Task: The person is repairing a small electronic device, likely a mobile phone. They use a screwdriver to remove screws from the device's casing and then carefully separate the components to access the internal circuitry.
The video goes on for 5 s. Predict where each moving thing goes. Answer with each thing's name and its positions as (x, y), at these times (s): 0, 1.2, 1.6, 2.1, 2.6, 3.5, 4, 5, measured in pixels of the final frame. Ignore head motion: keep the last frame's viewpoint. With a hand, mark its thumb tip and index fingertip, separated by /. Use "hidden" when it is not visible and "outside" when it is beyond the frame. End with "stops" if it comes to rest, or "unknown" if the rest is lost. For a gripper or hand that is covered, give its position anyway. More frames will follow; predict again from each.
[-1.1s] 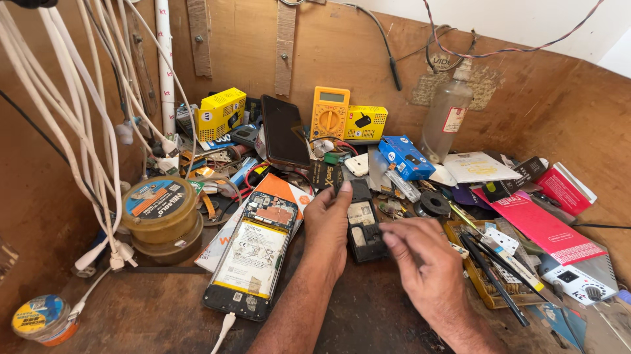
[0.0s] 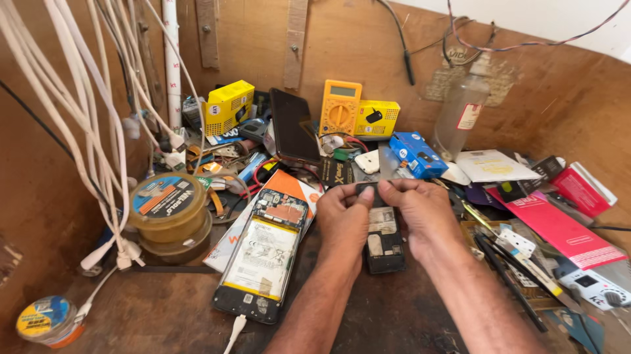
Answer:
small black phone with open back: (381, 228) (375, 207) (378, 214) (376, 214) (382, 221) (389, 216) (377, 209) (375, 205)
left hand: (371, 191)/(368, 189) (362, 189)/(355, 177) (361, 195)/(356, 184) (359, 194)/(352, 185) (375, 220)/(353, 177) (366, 211)/(364, 203) (358, 199)/(351, 198) (362, 193)/(357, 183)
right hand: (383, 183)/(380, 187) (407, 215)/(403, 198) (406, 216)/(401, 206) (396, 212)/(388, 205) (404, 214)/(398, 209) (417, 210)/(421, 190) (399, 214)/(415, 189) unknown

